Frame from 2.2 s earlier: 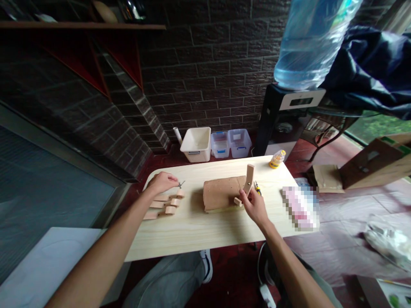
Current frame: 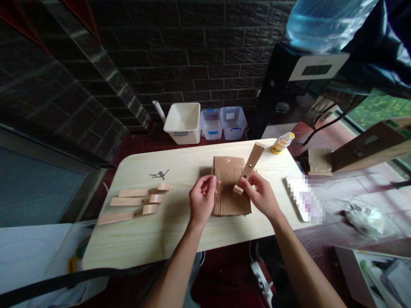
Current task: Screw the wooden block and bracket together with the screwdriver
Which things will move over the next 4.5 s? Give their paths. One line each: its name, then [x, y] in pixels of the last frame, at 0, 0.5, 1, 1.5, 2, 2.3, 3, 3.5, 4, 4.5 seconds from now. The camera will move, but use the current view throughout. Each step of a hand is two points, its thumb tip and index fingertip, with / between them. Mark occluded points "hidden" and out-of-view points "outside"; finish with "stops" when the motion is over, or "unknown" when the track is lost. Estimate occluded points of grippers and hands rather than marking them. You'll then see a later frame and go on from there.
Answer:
curved wooden hook bracket: [249, 169] [237, 175] [234, 176] [224, 182] [232, 187] [222, 175] [223, 176] [237, 166] [242, 165] [246, 162]
small dark screw: hidden hidden hidden hidden hidden [245, 177] [256, 172] hidden hidden hidden
left hand: [216, 178]/[215, 179] [221, 181]/[219, 179] [236, 193]/[235, 190] [228, 183]/[227, 180] [235, 189]/[235, 185] [225, 182]/[223, 173] [228, 182]/[221, 171] [223, 197]/[221, 180] [214, 196]/[208, 178] [217, 192]/[203, 172]
right hand: [241, 179]/[246, 190] [240, 189]/[240, 198] [242, 193]/[237, 185] [241, 186]/[235, 182] [236, 188]/[236, 189] [248, 182]/[246, 177] [237, 191]/[241, 181] [252, 180]/[253, 176] [257, 178]/[259, 174] [259, 175]/[263, 172]

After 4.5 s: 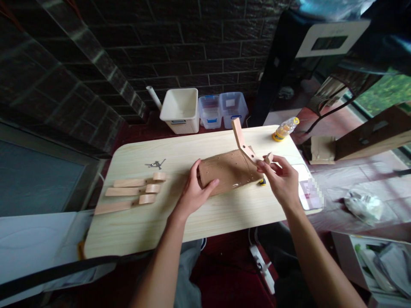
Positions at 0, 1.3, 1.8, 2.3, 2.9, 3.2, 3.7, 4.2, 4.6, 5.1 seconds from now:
curved wooden hook bracket: [246, 149] [218, 160] [225, 175] [240, 165] [249, 160] [241, 168] [234, 170] [233, 174] stops
brown cardboard block: [229, 171] [223, 197] [223, 197] [223, 197] [223, 204] [223, 208] stops
small dark screw: hidden hidden [256, 159] [261, 158] [274, 154] [262, 157] [257, 157] [254, 159] [259, 159] hidden
left hand: [216, 182]/[200, 160] [208, 172]/[207, 166] [214, 171]/[214, 166] [222, 178]/[214, 160] [224, 184]/[218, 168] [220, 180]/[212, 161] [214, 172]/[211, 163] [216, 175]/[213, 167] [221, 174]/[218, 167] [220, 174]/[217, 169]
right hand: [260, 163]/[264, 160] [236, 181]/[232, 176] [243, 171]/[243, 167] [257, 165]/[256, 165] [268, 160]/[268, 160] [257, 165]/[257, 165] [250, 166]/[251, 163] [251, 168]/[251, 168] [263, 164]/[254, 164] [243, 169]/[240, 165]

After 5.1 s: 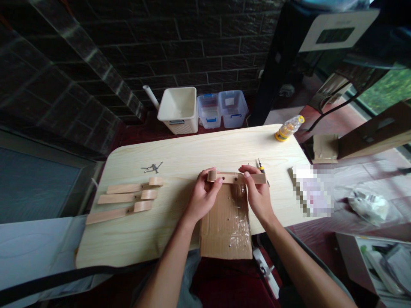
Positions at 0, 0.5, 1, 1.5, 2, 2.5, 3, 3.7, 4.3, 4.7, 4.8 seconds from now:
curved wooden hook bracket: [236, 178] [239, 182] [243, 201] [244, 197] [248, 193] [248, 196] [248, 200] [249, 198] [248, 195] [243, 189] [240, 185]
left hand: [221, 179]/[217, 173] [222, 184]/[220, 179] [220, 195]/[217, 193] [234, 201]/[225, 189] [237, 196]/[230, 186] [234, 197]/[228, 189] [236, 203]/[230, 193] [237, 201]/[232, 190] [236, 199]/[230, 186] [232, 193]/[227, 183] [229, 189]/[226, 181]
right hand: [246, 173]/[243, 168] [251, 175]/[243, 169] [257, 198]/[250, 182] [262, 193]/[251, 179] [264, 187]/[254, 176] [262, 191]/[252, 181] [266, 210]/[261, 178] [247, 204]/[259, 182] [246, 201]/[256, 181] [242, 196]/[249, 179] [240, 191]/[245, 176]

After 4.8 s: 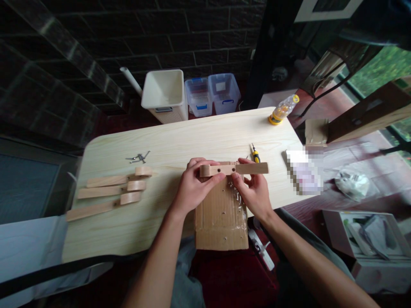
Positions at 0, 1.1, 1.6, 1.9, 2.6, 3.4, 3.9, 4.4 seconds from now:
curved wooden hook bracket: [234, 169] [229, 166] [227, 166] [225, 166] [221, 166] [215, 166] stops
small dark screw: hidden hidden [243, 134] [227, 156] [219, 160] hidden hidden hidden
left hand: [222, 174]/[218, 166] [217, 170]/[214, 165] [219, 170]/[215, 164] [218, 170]/[214, 164] [218, 171]/[214, 164] [217, 171]/[214, 164] stops
right hand: [233, 176]/[239, 160] [283, 142]/[288, 137] [243, 148]/[238, 143] [231, 160]/[225, 156] [221, 162]/[217, 163] [215, 168]/[208, 169] stops

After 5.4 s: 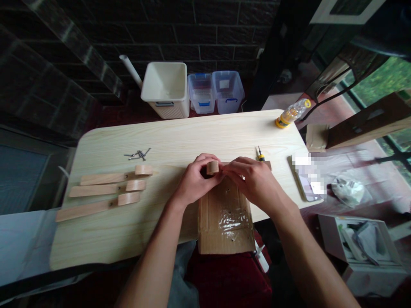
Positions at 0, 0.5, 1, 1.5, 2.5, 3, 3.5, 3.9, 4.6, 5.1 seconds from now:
curved wooden hook bracket: [229, 167] [228, 167] [227, 167] [227, 166] [230, 166] [230, 166] [230, 166] [230, 167] [238, 168] [238, 169]
yellow and black screwdriver: [261, 156] [261, 156] [261, 156] [261, 156] [261, 156] [261, 156] [261, 156] [261, 156] [261, 158] [303, 127]
right hand: [227, 171]/[218, 173] [225, 171]/[217, 171] [225, 170]/[219, 174] [228, 175]/[215, 171] [232, 177]/[217, 172] [231, 174]/[215, 171] [231, 173]/[214, 172] [231, 175]/[215, 172] [261, 164]/[268, 169] [302, 142]/[301, 149]

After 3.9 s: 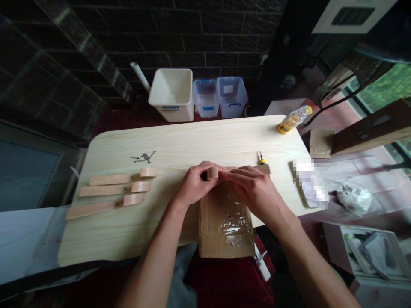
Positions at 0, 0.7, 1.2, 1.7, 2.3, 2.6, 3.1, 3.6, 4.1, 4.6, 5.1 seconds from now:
curved wooden hook bracket: [231, 171] [239, 173] [238, 174] [234, 173] [227, 174] [229, 174] [223, 173] stops
yellow and black screwdriver: [262, 160] [263, 163] [301, 136] [263, 167] [244, 169] [233, 163] [227, 166] [223, 163] [224, 167] stops
right hand: [232, 180]/[216, 176] [262, 169]/[270, 174] [300, 150]/[300, 156] [253, 171]/[253, 165] [238, 175]/[239, 170] [226, 175]/[221, 162] [233, 178]/[217, 147] [228, 173]/[212, 147] [229, 177]/[214, 154] [231, 176]/[219, 152] [230, 179]/[221, 157]

